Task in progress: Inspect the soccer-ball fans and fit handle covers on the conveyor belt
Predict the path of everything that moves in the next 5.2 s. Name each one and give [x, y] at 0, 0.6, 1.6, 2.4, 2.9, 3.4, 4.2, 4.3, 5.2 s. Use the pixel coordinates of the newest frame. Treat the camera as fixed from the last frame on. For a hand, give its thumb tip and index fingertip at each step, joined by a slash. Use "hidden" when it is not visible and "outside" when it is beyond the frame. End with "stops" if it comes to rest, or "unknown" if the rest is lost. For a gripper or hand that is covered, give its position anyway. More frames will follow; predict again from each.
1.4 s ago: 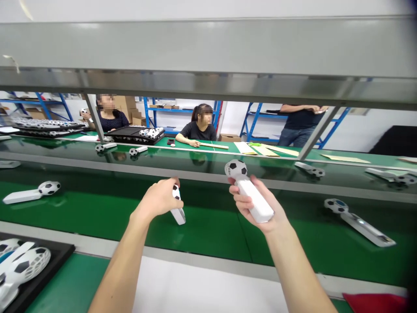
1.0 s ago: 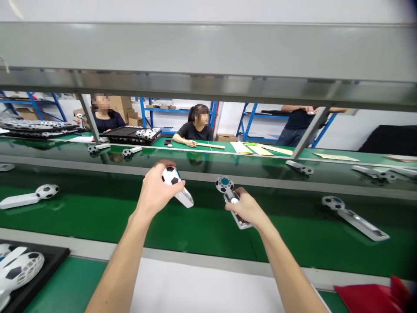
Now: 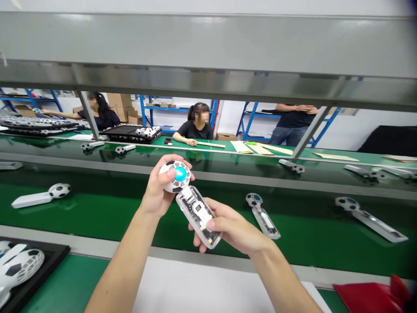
white soccer-ball handheld fan: [190, 203] hidden hidden hidden hidden [283, 194] [231, 205] [230, 204] [257, 210]
white soccer-ball handheld fan: [42, 197] [42, 197] [42, 197] [42, 197] [42, 197] [42, 197] [42, 197] [42, 197] [141, 189]
left hand: [179, 169]/[181, 162] [178, 162]/[187, 161] [202, 178]/[194, 155] [185, 163]/[180, 152] [179, 161]/[176, 156] [185, 167]/[184, 163] [190, 171]/[190, 170] [183, 172]/[184, 171] [153, 178]/[146, 171]
right hand: [201, 227]/[189, 212] [213, 212]/[202, 194] [213, 210]/[202, 189] [221, 198]/[215, 181] [260, 195]/[259, 197] [261, 187]/[266, 185] [233, 208]/[240, 212] [234, 206]/[241, 212] [235, 193]/[234, 193]

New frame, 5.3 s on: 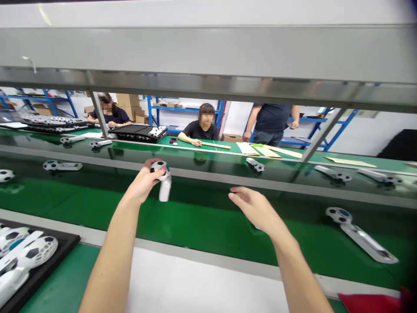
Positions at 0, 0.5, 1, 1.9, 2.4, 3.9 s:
white soccer-ball handheld fan: [163, 180] [205, 195] [202, 188] [203, 190] [202, 189] hidden
left hand: [165, 167]/[162, 162] [177, 156]/[196, 165] [202, 183]/[190, 158] [212, 179]/[199, 163] [213, 178]/[199, 162] [214, 184]/[217, 177]
right hand: [230, 193]/[229, 190] [215, 210]/[204, 195] [210, 211]/[200, 188] [209, 210]/[204, 183] [211, 205]/[206, 184] unknown

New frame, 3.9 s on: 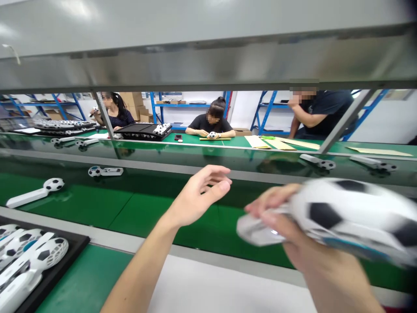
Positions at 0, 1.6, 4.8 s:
white soccer-ball handheld fan: [105, 171] [105, 171] [162, 184]
left hand: [229, 182]/[231, 174] [204, 161]/[197, 158] [154, 188]/[159, 176]

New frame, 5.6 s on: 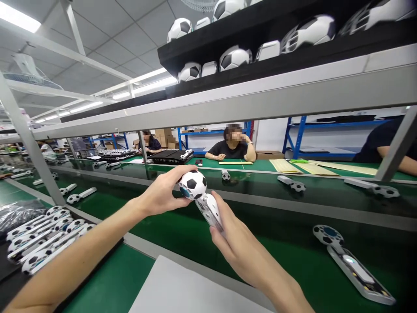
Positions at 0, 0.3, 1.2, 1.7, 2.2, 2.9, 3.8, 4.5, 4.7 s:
white soccer-ball handheld fan: [202, 198] [211, 202] [185, 219] [187, 220] [189, 222] [190, 214] [223, 200] [226, 199] [251, 216]
white soccer-ball handheld fan: [131, 208] [131, 208] [131, 208] [131, 208] [131, 208] [131, 208] [131, 208] [180, 225] [172, 204]
left hand: [189, 196]/[197, 169] [199, 191]/[188, 164] [194, 221]/[184, 191] [193, 218]/[181, 188] [192, 217]/[178, 192] [195, 190]/[193, 172] [195, 205]/[195, 202] [197, 225]/[191, 209] [202, 200]/[199, 197]
right hand: [214, 226]/[209, 193] [213, 221]/[210, 193] [213, 248]/[202, 216] [211, 253]/[199, 217] [217, 266]/[202, 216] [205, 239]/[201, 207] [230, 219]/[226, 195] [231, 213]/[229, 196] [237, 214]/[244, 209]

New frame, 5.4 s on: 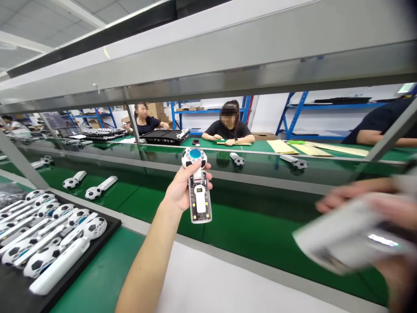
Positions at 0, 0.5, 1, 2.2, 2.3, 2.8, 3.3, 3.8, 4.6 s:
white soccer-ball handheld fan: [293, 217] [288, 220] [299, 233] hidden hidden hidden hidden hidden hidden
white soccer-ball handheld fan: [198, 184] [191, 186] [204, 197] [221, 208] [221, 208] [222, 209] [230, 195] [235, 188] [262, 174]
left hand: [201, 159]/[207, 165] [202, 161]/[204, 161] [201, 162]/[224, 169] [218, 169]/[240, 173] [218, 168]/[240, 173] [225, 163]/[237, 170] [212, 165]/[229, 160] [202, 164]/[209, 149] [204, 165]/[199, 151]

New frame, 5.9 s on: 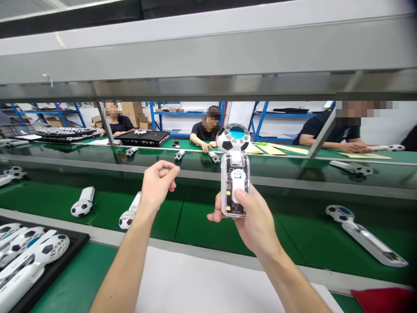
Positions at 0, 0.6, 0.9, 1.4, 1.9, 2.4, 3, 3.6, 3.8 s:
white soccer-ball handheld fan: [235, 171] [243, 207] [242, 202] [231, 205] [228, 206] [268, 210] [275, 204] [282, 199] [284, 199]
left hand: [182, 167]/[177, 170] [180, 168]/[176, 172] [181, 169]/[177, 173] [182, 170]/[178, 174] [182, 171]/[178, 175] [183, 176]/[181, 180] [185, 180]/[183, 184] [197, 210]/[194, 203] [202, 238]/[200, 223]
right hand: [232, 185]/[227, 190] [240, 192]/[229, 192] [266, 170]/[231, 179] [251, 172]/[226, 183] [251, 172]/[223, 184] [262, 183]/[258, 188] unknown

